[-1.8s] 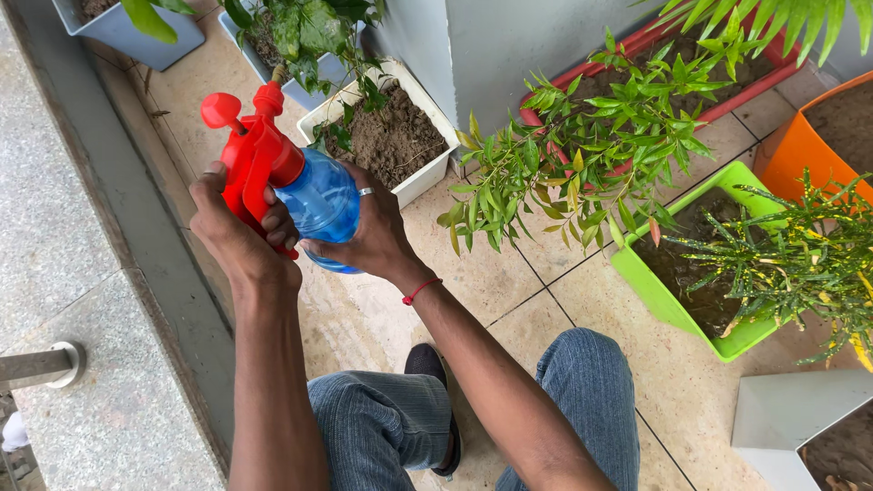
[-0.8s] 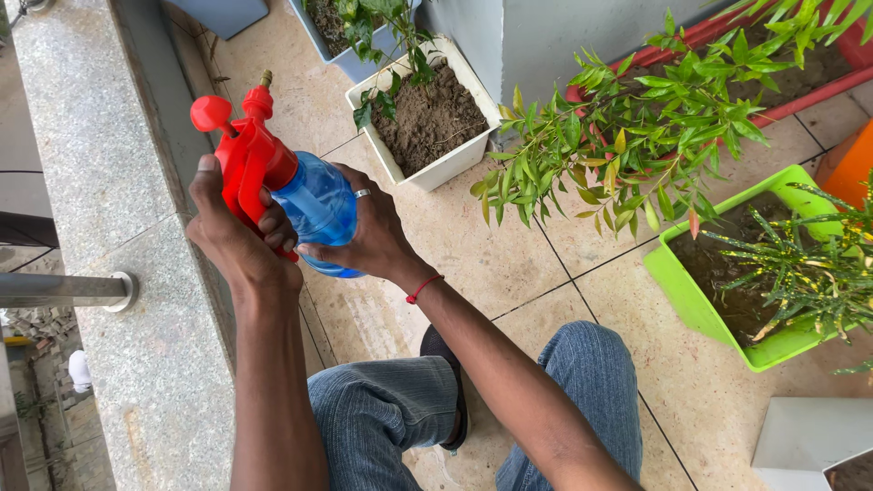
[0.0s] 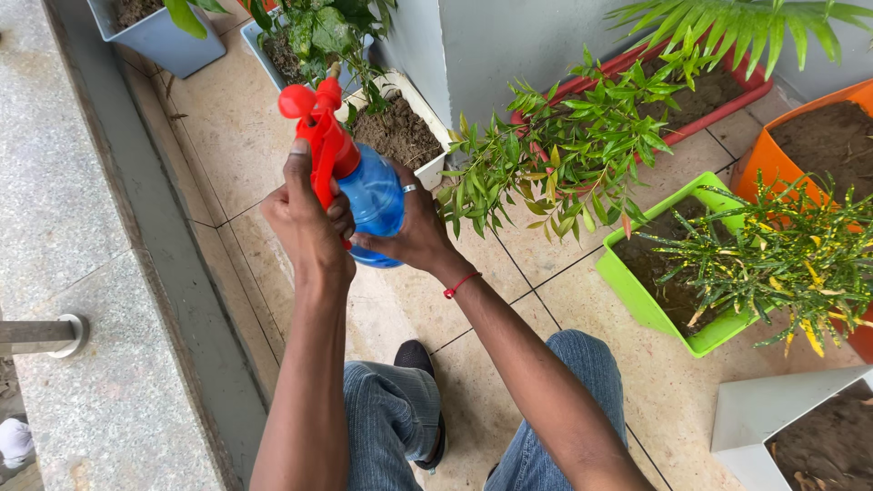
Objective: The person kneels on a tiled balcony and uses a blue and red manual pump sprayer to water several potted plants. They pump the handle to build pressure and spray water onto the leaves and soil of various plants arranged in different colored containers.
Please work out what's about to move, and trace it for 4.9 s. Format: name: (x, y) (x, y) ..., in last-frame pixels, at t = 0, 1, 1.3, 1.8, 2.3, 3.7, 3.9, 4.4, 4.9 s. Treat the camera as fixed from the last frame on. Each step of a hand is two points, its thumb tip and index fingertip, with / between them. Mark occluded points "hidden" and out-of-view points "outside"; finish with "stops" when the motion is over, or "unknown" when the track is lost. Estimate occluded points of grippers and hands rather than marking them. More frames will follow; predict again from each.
blue and red pump sprayer: (349, 175) (426, 191) (501, 201) (664, 216) (732, 208) (819, 133) (834, 157) outside outside
left hand: (291, 149)/(331, 192) (390, 148)/(414, 195) (488, 160)/(496, 219) (698, 213)/(663, 268) (784, 217)/(740, 255) outside/(844, 151) outside/(857, 172) outside outside
right hand: (353, 241)/(385, 157) (409, 253)/(441, 181) (470, 269)/(513, 189) (605, 285)/(667, 216) (673, 261)/(731, 219) (745, 205)/(820, 163) (745, 221)/(789, 188) (795, 302)/(855, 261) outside

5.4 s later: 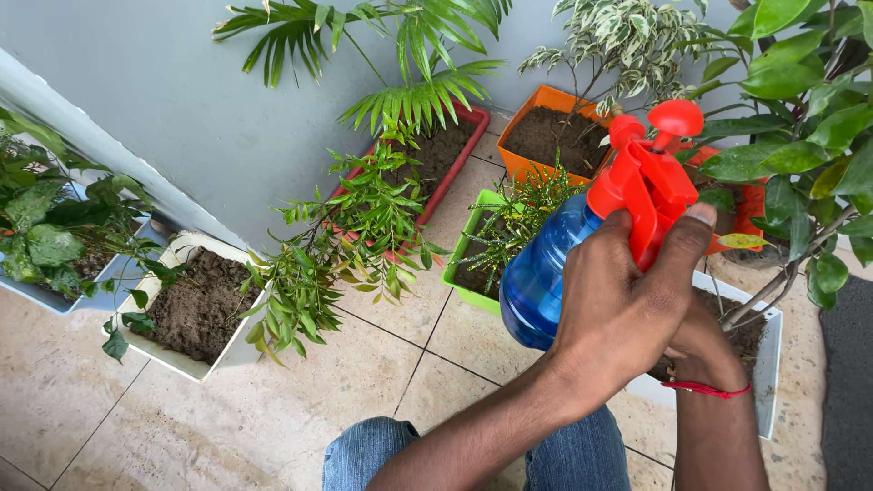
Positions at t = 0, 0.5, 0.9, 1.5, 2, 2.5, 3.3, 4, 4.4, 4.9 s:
blue and red pump sprayer: (593, 232) (543, 187) (485, 174) (419, 177) (390, 185) (401, 204) (423, 219) (279, 345) (195, 413) (135, 464)
left hand: (704, 218)/(681, 250) (607, 155)/(597, 220) (500, 126)/(518, 189) (385, 115)/(418, 166) (345, 116)/(383, 172) (364, 120)/(389, 192) (414, 134)/(425, 209) (220, 317)/(261, 359) (111, 410)/(177, 434) (34, 474)/(113, 485)
right hand: (613, 291)/(613, 251) (553, 252)/(560, 217) (496, 236)/(506, 202) (412, 237)/(421, 134) (386, 247)/(386, 144) (388, 263)/(396, 175) (399, 278)/(425, 183) (280, 396)/(272, 318) (223, 460)/(185, 377) outside/(127, 428)

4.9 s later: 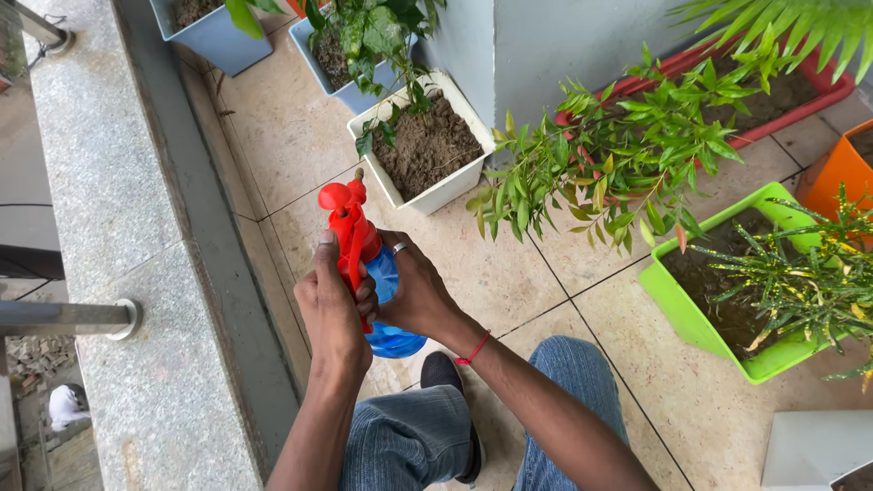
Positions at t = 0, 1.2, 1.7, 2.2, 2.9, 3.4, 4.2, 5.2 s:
blue and red pump sprayer: (372, 269) (452, 263) (515, 274) (497, 282) (506, 275) (592, 288) (561, 286) (386, 248)
left hand: (323, 236)/(359, 279) (413, 232)/(436, 280) (484, 241)/(494, 293) (469, 246)/(476, 296) (483, 240)/(490, 292) (586, 247)/(581, 301) (549, 244)/(547, 299) (335, 212)/(368, 250)
right hand: (363, 310)/(372, 233) (425, 313)/(471, 224) (473, 324)/(533, 250) (453, 329)/(512, 259) (463, 323)/(519, 251) (537, 329)/(601, 263) (510, 329)/(562, 264) (389, 308)/(416, 241)

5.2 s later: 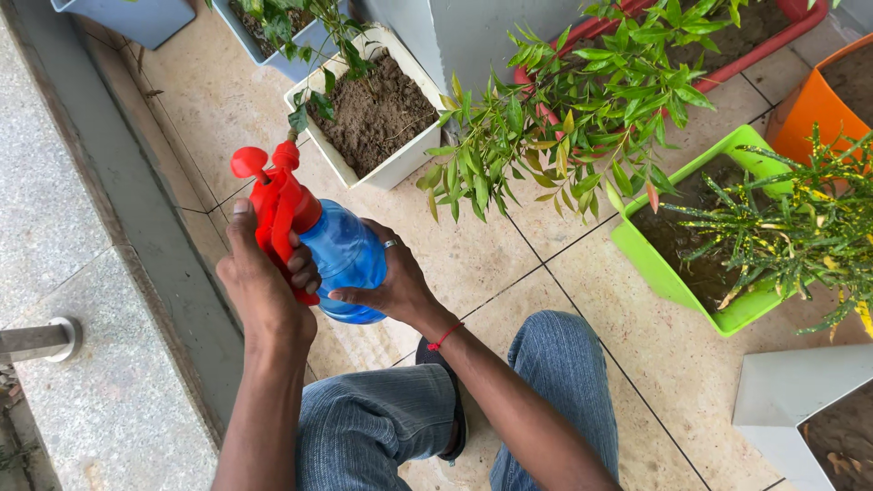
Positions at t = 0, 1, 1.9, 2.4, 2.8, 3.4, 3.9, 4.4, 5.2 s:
blue and red pump sprayer: (316, 235) (328, 207) (361, 219) (396, 233) (463, 269) (516, 230) (604, 229) (641, 246) (528, 234)
left hand: (237, 202)/(290, 241) (268, 185)/(313, 221) (305, 196)/(342, 234) (332, 233)/(372, 275) (424, 265)/(443, 312) (500, 214)/(508, 265) (617, 222)/(599, 269) (687, 246)/(650, 282) (540, 226)/(545, 269)
right hand: (331, 301)/(358, 221) (344, 286)/(363, 199) (371, 300)/(397, 219) (389, 314)/(439, 224) (434, 344)/(497, 271) (471, 304)/(509, 237) (547, 304)/(579, 244) (583, 314)/(612, 264) (501, 313)/(521, 253)

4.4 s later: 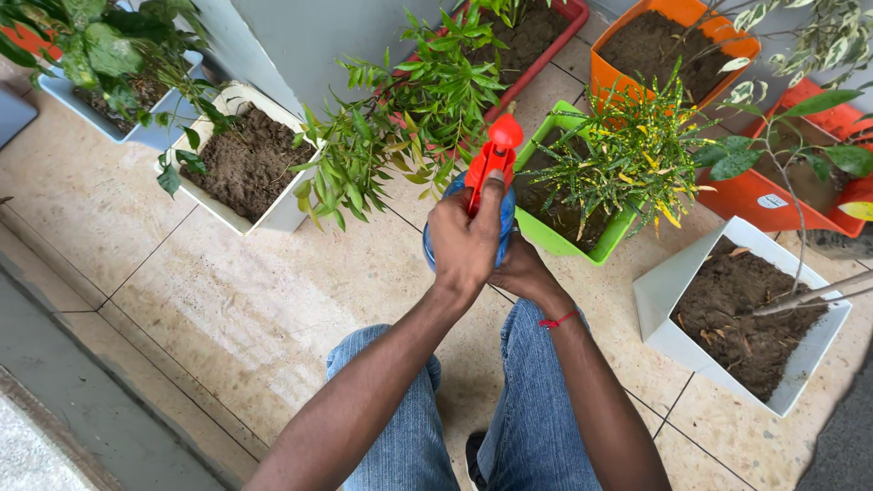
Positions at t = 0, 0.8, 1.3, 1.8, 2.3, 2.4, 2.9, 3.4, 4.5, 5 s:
blue and red pump sprayer: (484, 198) (388, 212) (263, 261) (185, 271) (213, 250) (216, 244) (230, 240) (209, 238) (232, 251) (126, 156)
left hand: (495, 178)/(488, 219) (377, 193)/(399, 232) (189, 245)/(241, 274) (92, 257)/(151, 281) (128, 233)/(179, 257) (138, 229)/(184, 253) (155, 218)/(200, 249) (131, 219)/(181, 242) (157, 217)/(204, 244) outside/(85, 154)
right hand: (468, 274)/(482, 226) (395, 293)/(402, 238) (298, 334)/(295, 256) (242, 335)/(261, 259) (261, 310)/(283, 243) (260, 307)/(284, 241) (273, 301)/(302, 260) (266, 292)/(292, 257) (287, 303)/(307, 276) (211, 230)/(244, 195)

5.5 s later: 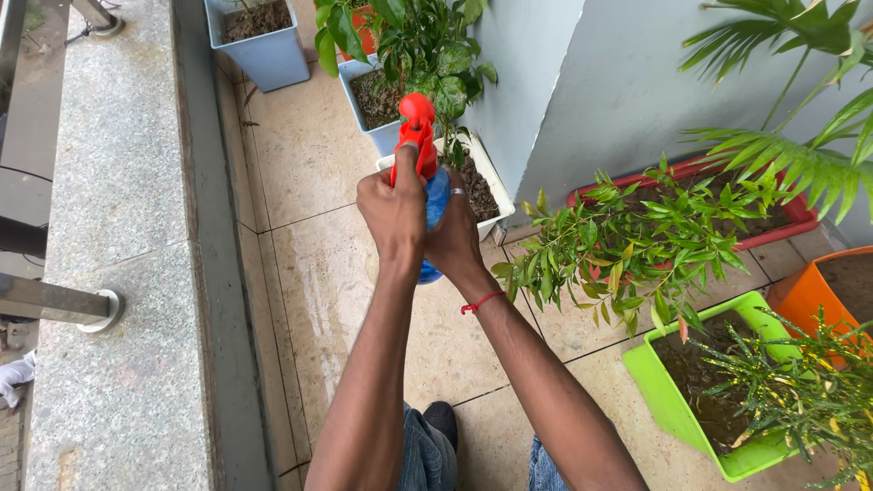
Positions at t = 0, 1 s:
blue and red pump sprayer: (427, 188) (507, 220)
left hand: (405, 142)/(421, 187) (501, 157)/(505, 214)
right hand: (394, 220)/(431, 167) (471, 260)/(510, 202)

